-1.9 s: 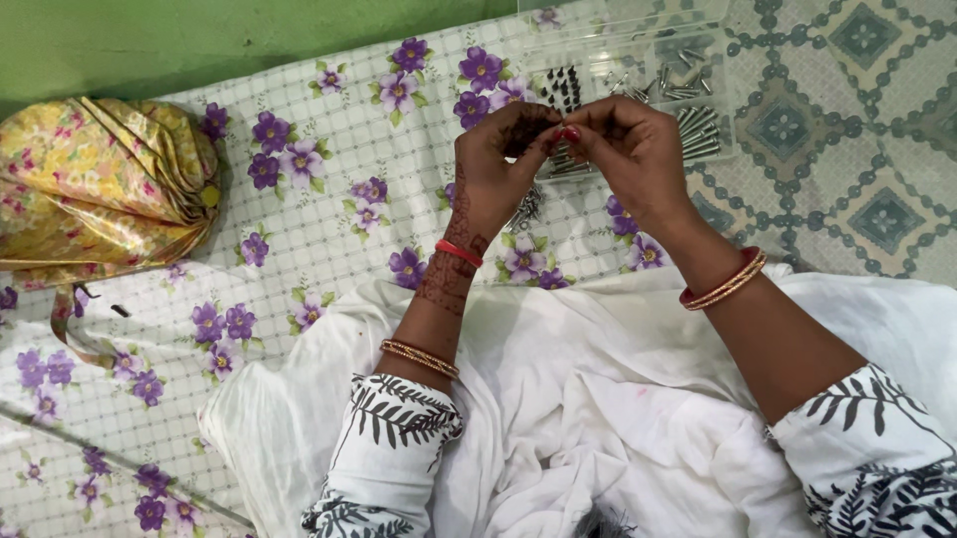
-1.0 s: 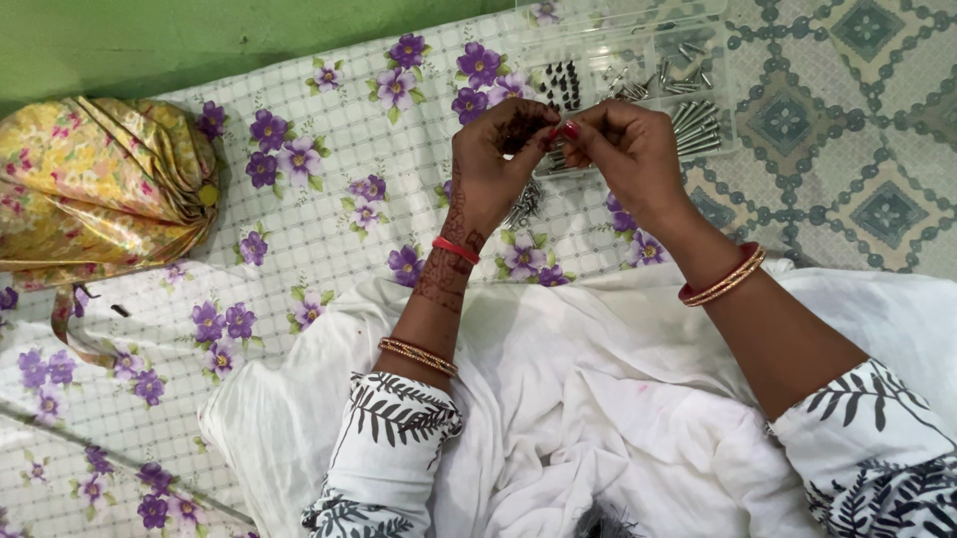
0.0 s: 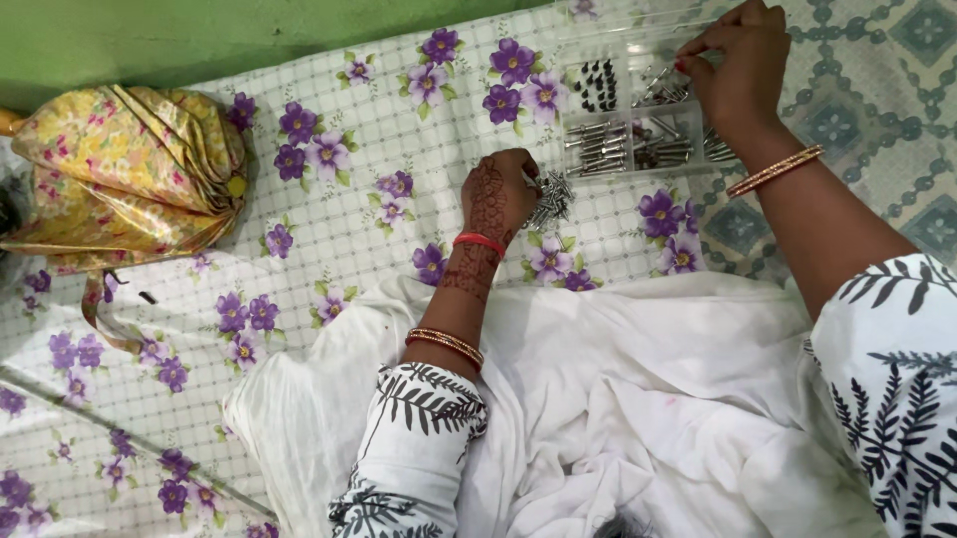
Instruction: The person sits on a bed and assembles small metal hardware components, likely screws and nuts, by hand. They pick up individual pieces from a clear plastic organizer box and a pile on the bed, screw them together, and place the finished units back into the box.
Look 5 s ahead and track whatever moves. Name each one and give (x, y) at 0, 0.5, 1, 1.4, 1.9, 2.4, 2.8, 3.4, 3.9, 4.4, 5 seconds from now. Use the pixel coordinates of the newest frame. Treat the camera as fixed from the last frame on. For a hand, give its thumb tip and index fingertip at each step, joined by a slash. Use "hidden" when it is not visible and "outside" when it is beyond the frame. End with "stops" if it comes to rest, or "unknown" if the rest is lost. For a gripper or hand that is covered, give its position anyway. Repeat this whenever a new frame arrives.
small silver screw: hidden hidden hidden hidden hidden (566, 141) (571, 106) (577, 101) (577, 100) (577, 101) (573, 111)
left hand: (534, 191)/(531, 176) (527, 190)/(528, 172) (537, 205)/(537, 196) (531, 205)/(528, 198) (536, 211)/(536, 207) (559, 132)/(560, 100) (559, 111)/(561, 99) (560, 113)/(562, 96) stops
right hand: (690, 67)/(690, 60) (699, 53)/(705, 51) (631, 105)/(633, 94) (613, 110)/(609, 99) (610, 108)/(610, 100) (601, 107)/(596, 101) (588, 116)/(578, 113) (592, 105)/(589, 90) (594, 102)/(586, 99) (589, 108)/(587, 91) (585, 111)/(584, 104)

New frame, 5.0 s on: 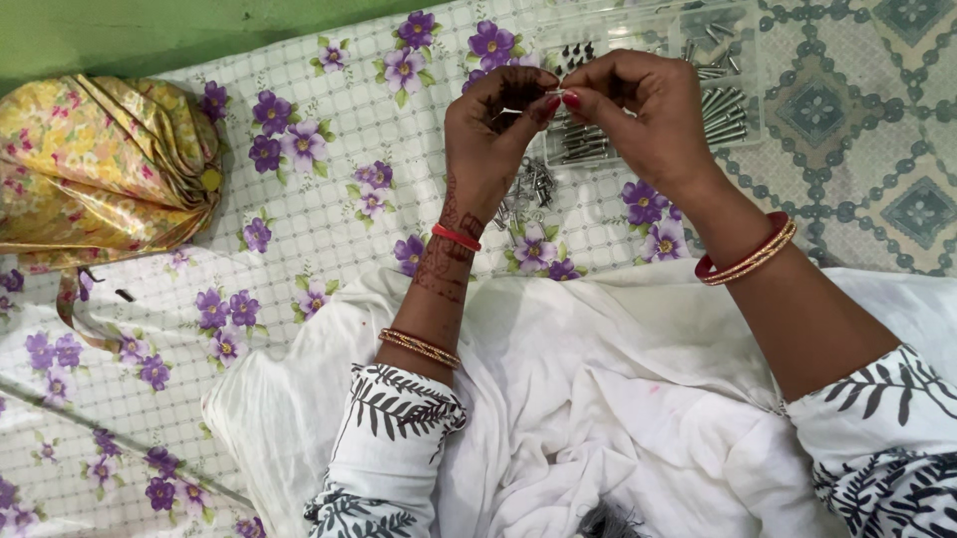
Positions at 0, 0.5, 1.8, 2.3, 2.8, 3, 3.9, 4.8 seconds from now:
small silver screw: hidden hidden (559, 103) (556, 98) (555, 94) (554, 92) (554, 88) (705, 41)
left hand: (551, 98)/(551, 78) (501, 171)/(502, 177) (549, 107)/(545, 89) (545, 106)/(547, 88) (542, 104)/(542, 84) (539, 99)/(541, 79) (541, 98)/(543, 78) (523, 181)/(510, 165)
right hand: (568, 93)/(568, 85) (717, 48)/(723, 50) (569, 98)/(563, 102) (573, 94)/(565, 92) (572, 95)/(567, 85) (568, 95)/(566, 83) (569, 91)/(563, 88) (725, 38)/(729, 41)

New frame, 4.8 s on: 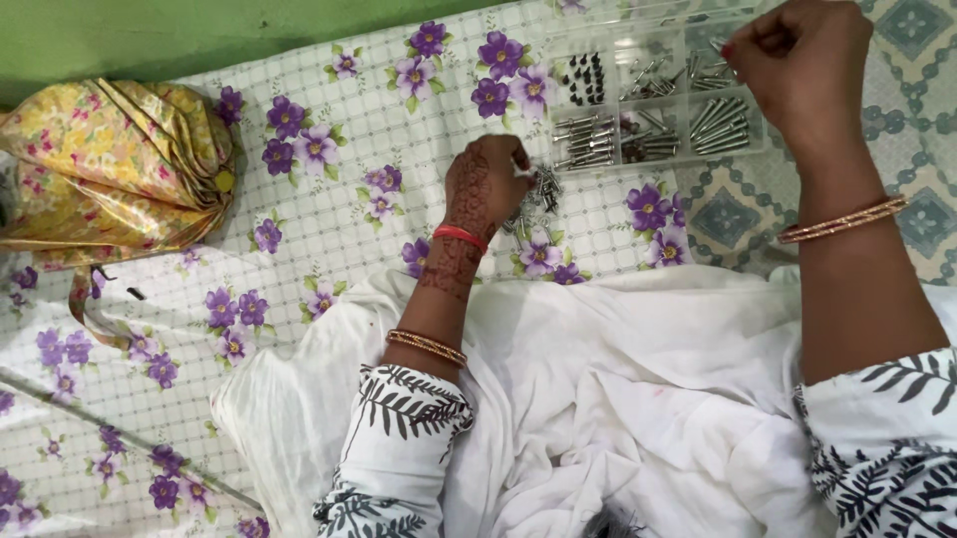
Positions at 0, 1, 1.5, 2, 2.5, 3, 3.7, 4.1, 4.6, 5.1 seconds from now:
left hand: (533, 184)/(520, 167) (554, 213)/(504, 156) (490, 160)/(494, 148) (513, 171)/(516, 168) (537, 138)/(531, 130) (561, 94)/(557, 80) (551, 84)/(554, 65) stops
right hand: (738, 44)/(742, 46) (709, 42)/(716, 39) (699, 44)/(703, 31) (691, 43)/(692, 40) (674, 46)/(669, 42) (580, 94)/(576, 99) (581, 84)/(578, 84) (587, 79)/(583, 82) (587, 84)/(586, 80) (589, 83)/(581, 72)

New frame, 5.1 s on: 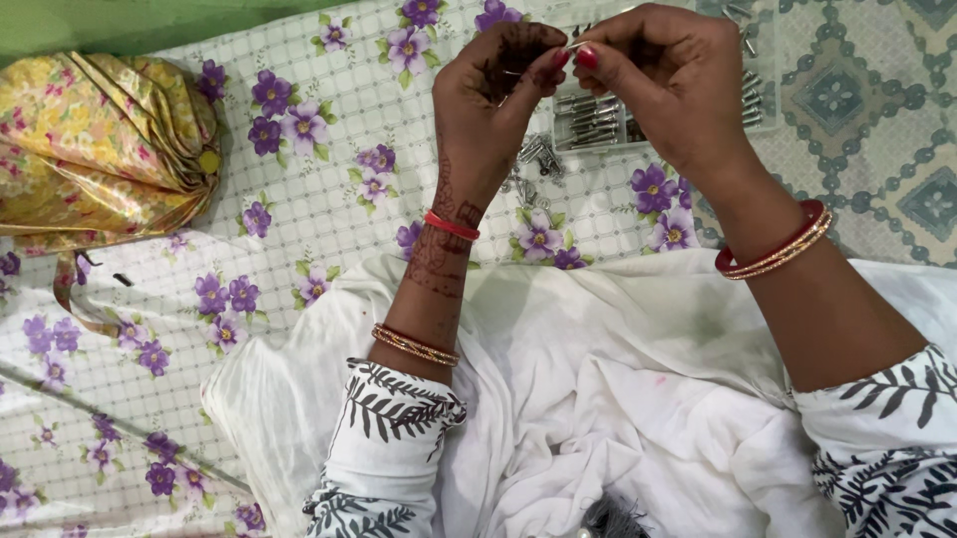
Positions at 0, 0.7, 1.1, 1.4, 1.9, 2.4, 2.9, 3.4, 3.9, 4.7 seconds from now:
small silver screw: (574, 45) outside hidden hidden hidden hidden hidden hidden hidden hidden
small silver screw: hidden hidden hidden hidden hidden hidden (562, 78) (572, 55) (583, 39) (606, 3)
left hand: (554, 58)/(555, 35) (508, 160)/(496, 136) (496, 152)/(499, 142) (495, 138)/(498, 136) (520, 148)/(510, 144) (516, 146)/(505, 140) (545, 75)/(547, 56) (554, 53)/(558, 44) outside (579, 15)/outside
right hand: (594, 53)/(585, 40) outside/(698, 1) (684, 2)/(689, 1) (685, 1)/outside outside (621, 96)/(621, 78) (576, 89)/(568, 80) (588, 66)/(588, 53) outside (629, 17)/(621, 10)

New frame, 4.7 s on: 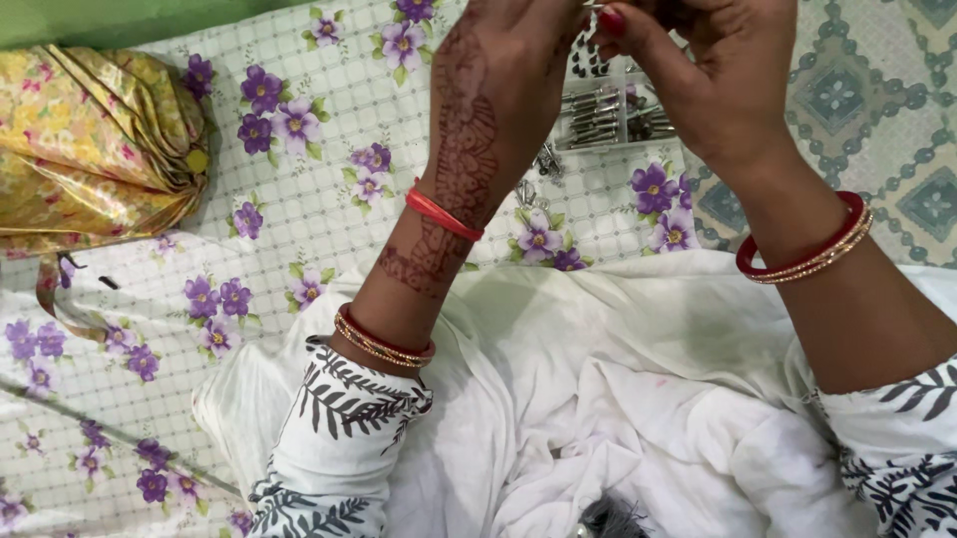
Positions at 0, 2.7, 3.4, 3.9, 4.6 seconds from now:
left hand: (565, 19)/outside (558, 36)/(557, 30) (569, 2)/(562, 22) (573, 3)/outside (584, 4)/(575, 6)
right hand: (615, 22)/(608, 14) outside (634, 8)/(638, 11) (656, 11)/(633, 9) (661, 9)/outside

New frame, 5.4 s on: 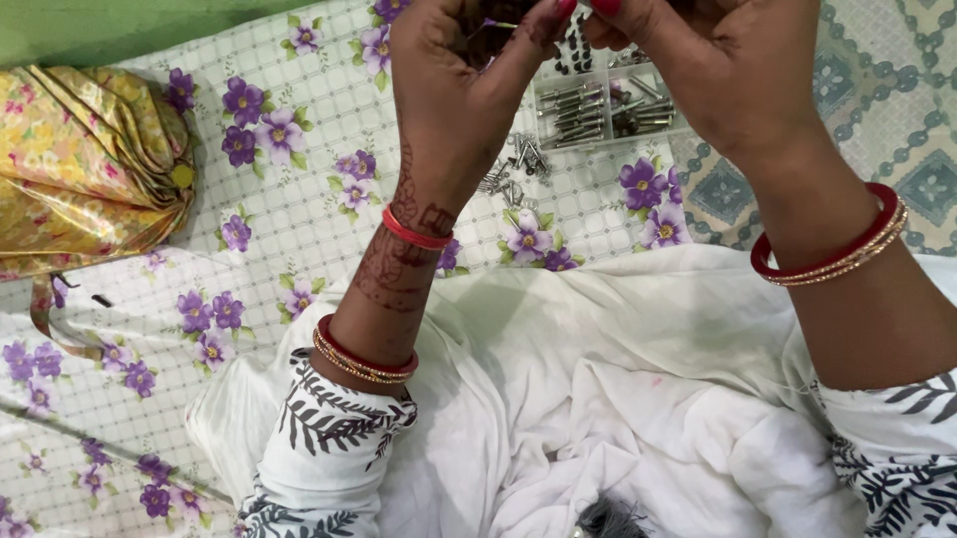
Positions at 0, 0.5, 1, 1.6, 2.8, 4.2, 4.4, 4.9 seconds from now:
small silver screw: hidden hidden hidden hidden hidden (540, 44) (549, 25) (551, 4)
left hand: (552, 7)/(548, 3) (553, 69)/(510, 3) (549, 145)/(530, 49) (489, 192)/(449, 77) (491, 129)/(482, 119) (522, 41)/(522, 40) (530, 19)/(529, 12) (532, 3)/outside

